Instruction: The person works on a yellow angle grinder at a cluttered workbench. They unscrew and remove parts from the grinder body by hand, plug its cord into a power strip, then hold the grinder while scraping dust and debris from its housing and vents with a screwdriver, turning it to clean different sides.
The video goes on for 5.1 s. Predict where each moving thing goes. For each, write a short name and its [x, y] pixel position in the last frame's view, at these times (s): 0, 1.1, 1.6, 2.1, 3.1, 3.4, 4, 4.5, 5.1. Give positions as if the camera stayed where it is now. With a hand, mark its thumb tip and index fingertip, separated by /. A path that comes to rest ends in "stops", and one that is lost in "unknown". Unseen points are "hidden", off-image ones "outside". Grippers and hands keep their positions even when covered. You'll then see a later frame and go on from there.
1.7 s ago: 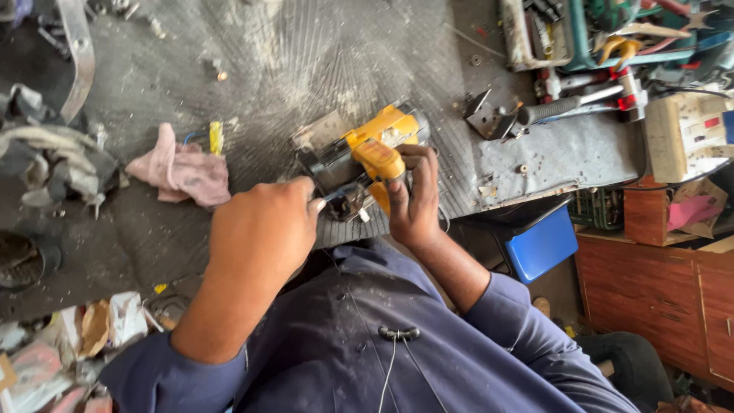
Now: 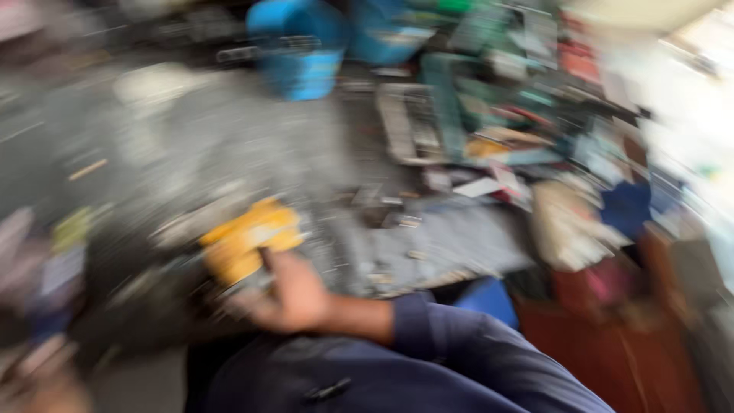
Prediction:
yellow and black power tool: [247, 241] [239, 258] [240, 255] [250, 243] [243, 248] [239, 277] [232, 281] [217, 299] [218, 297]
blue toothbrush: [55, 298] [230, 313] [225, 331] [127, 376] [88, 267] stops
left hand: [56, 310]/[45, 305] [232, 335]/[224, 332] [224, 364]/[217, 355] outside/[107, 404] [207, 300]/[161, 255] [254, 279]/[242, 216] [212, 247]/[231, 219] [182, 223]/[177, 194] [151, 222]/[152, 185]
right hand: [232, 303]/[251, 252] [254, 270]/[253, 226] [251, 269]/[250, 226] [272, 271]/[260, 253] [276, 328]/[266, 303] [251, 341]/[248, 317] [215, 263]/[234, 226] [208, 274]/[218, 253] [195, 295]/[201, 240]

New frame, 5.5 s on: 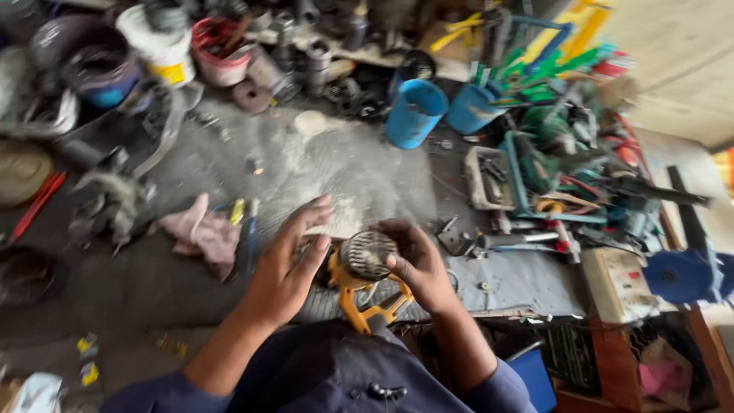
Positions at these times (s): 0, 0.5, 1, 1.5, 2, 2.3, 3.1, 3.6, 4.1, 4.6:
yellow and black power tool: [365, 267] [364, 269] [365, 272] [357, 286] [352, 293] [353, 293] [350, 295] [351, 299] [349, 306] [357, 304]
blue toothbrush: [251, 235] [251, 235] [251, 242] [315, 276] [360, 251] [375, 261] [354, 271] [387, 254] [354, 252] [347, 274]
left hand: [320, 240]/[322, 208] [258, 274]/[239, 268] [233, 277]/[232, 260] [284, 306]/[242, 301] [326, 291]/[275, 291] [332, 305]/[279, 305] [327, 319]/[274, 326] [354, 301]/[306, 306] [330, 298]/[279, 311] [305, 319]/[251, 334]
right hand: [382, 261]/[379, 225] [405, 266]/[415, 225] [401, 280]/[402, 225] [346, 319]/[372, 253] [342, 330]/[373, 261] [340, 330]/[373, 262] [341, 338]/[375, 268] [338, 340]/[375, 273] [340, 341]/[372, 278] [347, 345]/[381, 279]

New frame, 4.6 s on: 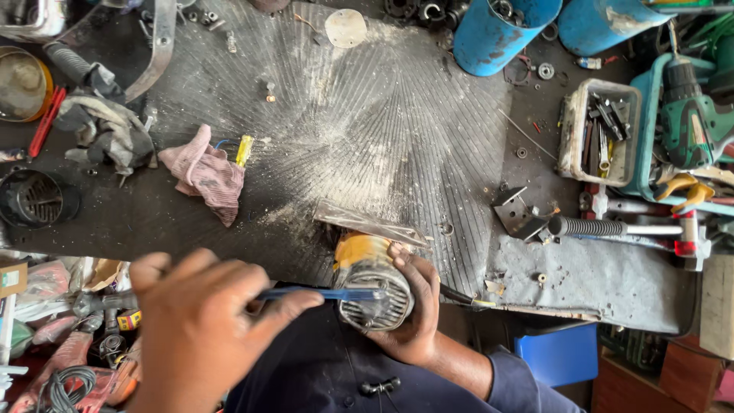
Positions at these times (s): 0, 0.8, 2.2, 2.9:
yellow and black power tool: [370, 275] [371, 273] [343, 254] [352, 254]
blue toothbrush: [319, 294] [328, 314] [357, 263] [345, 260]
left hand: [293, 301]/[227, 312] [315, 312]/[250, 314] [338, 332]/[340, 262] [327, 334]/[330, 260]
right hand: [350, 321]/[399, 260] [352, 321]/[400, 253] [373, 249]/[377, 165] [381, 231]/[383, 148]

